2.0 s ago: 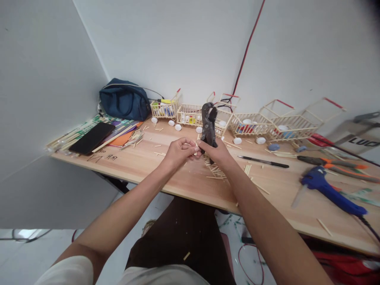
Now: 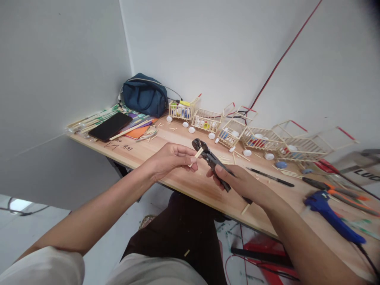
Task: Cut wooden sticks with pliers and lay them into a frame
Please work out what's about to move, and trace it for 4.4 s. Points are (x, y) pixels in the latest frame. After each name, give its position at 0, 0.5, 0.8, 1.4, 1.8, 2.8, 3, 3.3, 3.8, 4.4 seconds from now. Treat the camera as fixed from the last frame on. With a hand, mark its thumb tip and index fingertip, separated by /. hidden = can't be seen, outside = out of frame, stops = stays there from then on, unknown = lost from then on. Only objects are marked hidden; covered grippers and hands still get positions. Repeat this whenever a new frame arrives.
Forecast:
black cutting pliers: (211, 160) (212, 161) (208, 162) (202, 162) (192, 162) (192, 157) (191, 154) (181, 144) (180, 142) (178, 140)
small bunch of short wooden sticks: (197, 156) (195, 158) (193, 160) (186, 160) (178, 159) (174, 154) (173, 151) (166, 139) stops
left hand: (200, 161)/(199, 158) (199, 163)/(199, 160) (196, 165)/(198, 162) (189, 165)/(189, 162) (178, 163)/(180, 161) (176, 159)/(178, 155) (175, 155)/(177, 151) (166, 144)/(168, 141) (165, 141)/(167, 140) (166, 140)/(167, 140)
right hand: (215, 167)/(210, 179) (213, 169)/(218, 185) (210, 172)/(222, 188) (202, 171)/(217, 185) (191, 168)/(205, 181) (191, 165)/(205, 175) (191, 162)/(202, 172) (180, 152)/(189, 162) (178, 149)/(188, 157) (178, 147)/(188, 152)

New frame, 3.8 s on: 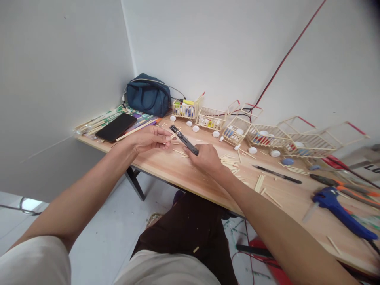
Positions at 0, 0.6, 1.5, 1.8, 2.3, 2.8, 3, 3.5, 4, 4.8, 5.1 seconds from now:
black cutting pliers: (185, 141) (184, 139) (190, 143) (194, 143) (196, 141) (197, 142) (203, 140) (204, 144) (204, 147) (197, 141) (191, 136)
small bunch of short wooden sticks: (173, 137) (171, 136) (178, 141) (182, 139) (184, 137) (185, 138) (185, 136) (183, 144) (184, 144) (181, 137) (177, 134)
left hand: (172, 141)/(173, 139) (172, 140)/(173, 140) (181, 143)/(180, 147) (182, 143)/(183, 148) (181, 141)/(178, 149) (183, 142)/(182, 149) (187, 148)/(183, 152) (185, 142)/(185, 146) (190, 145)/(186, 152) (182, 138)/(183, 146) (179, 136)/(180, 141)
right hand: (184, 148)/(194, 155) (184, 146)/(193, 151) (188, 151)/(199, 161) (192, 152)/(203, 163) (193, 148)/(207, 161) (195, 149)/(208, 160) (199, 146)/(209, 160) (201, 153)/(214, 161) (201, 155)/(214, 165) (195, 148)/(204, 158) (190, 144)/(201, 154)

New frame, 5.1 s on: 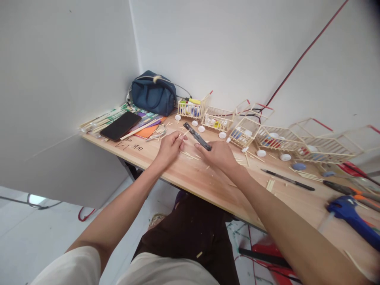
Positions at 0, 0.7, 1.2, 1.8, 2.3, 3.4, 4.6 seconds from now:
black cutting pliers: (198, 137) (210, 146) (209, 147) (209, 147) (207, 147) (225, 136) (248, 134)
small bunch of short wooden sticks: (183, 135) (192, 139) (194, 139) (192, 143) (193, 143) (203, 148) (222, 150)
left hand: (185, 137)/(186, 142) (194, 141)/(195, 143) (194, 142)/(198, 143) (196, 144)/(198, 146) (194, 145)/(199, 146) (202, 151)/(202, 152) (227, 148)/(221, 154)
right hand: (196, 145)/(207, 156) (208, 149)/(208, 166) (207, 152)/(213, 170) (206, 154)/(222, 168) (208, 154)/(217, 169) (210, 146)/(212, 152) (233, 144)/(231, 148)

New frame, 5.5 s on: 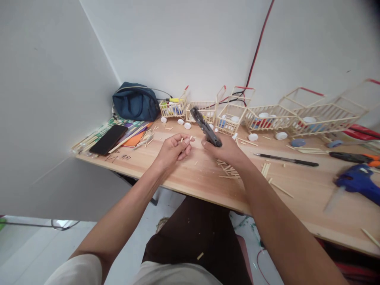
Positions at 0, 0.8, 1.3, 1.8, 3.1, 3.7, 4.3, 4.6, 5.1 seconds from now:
black cutting pliers: (206, 127) (194, 139) (193, 140) (198, 134) (279, 107) (252, 114) (234, 119) (217, 125) (212, 125)
small bunch of short wooden sticks: (188, 140) (174, 138) (174, 140) (176, 139) (197, 132) (189, 136) (182, 140) (200, 147) (202, 143)
left hand: (195, 139)/(193, 142) (184, 138)/(182, 139) (184, 140)/(181, 141) (185, 139)/(182, 141) (205, 136)/(203, 136) (174, 156)/(177, 157) (183, 135)/(182, 134) (205, 140)/(203, 128) (211, 144)/(205, 128)
right hand: (204, 143)/(205, 145) (194, 148)/(203, 143) (192, 148)/(203, 146) (194, 143)/(205, 153) (275, 104)/(250, 118) (250, 109)/(233, 125) (228, 117)/(219, 131) (205, 133)/(209, 141) (204, 139)/(208, 143)

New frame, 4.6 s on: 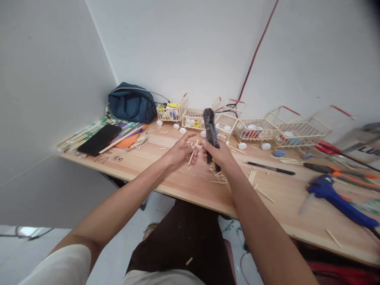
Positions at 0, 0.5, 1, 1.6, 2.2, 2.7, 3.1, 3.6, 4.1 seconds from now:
black cutting pliers: (211, 133) (206, 133) (205, 135) (208, 133) (199, 138) (216, 127) stops
left hand: (200, 146)/(197, 135) (204, 151)/(199, 135) (204, 155)/(202, 138) (201, 155)/(200, 155) (198, 158)/(197, 157) (197, 157)/(195, 158) stops
right hand: (199, 140)/(202, 147) (199, 146)/(202, 149) (197, 149)/(199, 150) (200, 148)/(201, 147) (195, 149)/(197, 147) (205, 139)/(206, 140) stops

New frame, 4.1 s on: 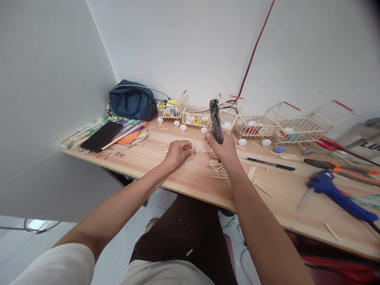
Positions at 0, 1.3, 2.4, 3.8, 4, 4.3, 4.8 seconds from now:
black cutting pliers: (216, 122) (218, 128) (214, 128) (199, 161) (195, 160) (193, 162) (208, 184)
small bunch of short wooden sticks: (194, 148) (203, 147) (198, 150) (176, 183) (173, 185) (176, 187) (167, 166)
left hand: (196, 152)/(194, 154) (205, 158)/(201, 144) (204, 147)/(201, 155) (175, 185)/(181, 197) (171, 187)/(178, 199) (176, 189)/(181, 202) (161, 177)/(158, 193)
right hand: (207, 133)/(208, 136) (204, 139)/(208, 139) (199, 141)/(203, 140) (208, 156)/(179, 166) (207, 170)/(180, 169) (200, 170)/(177, 176) (208, 204)/(198, 196)

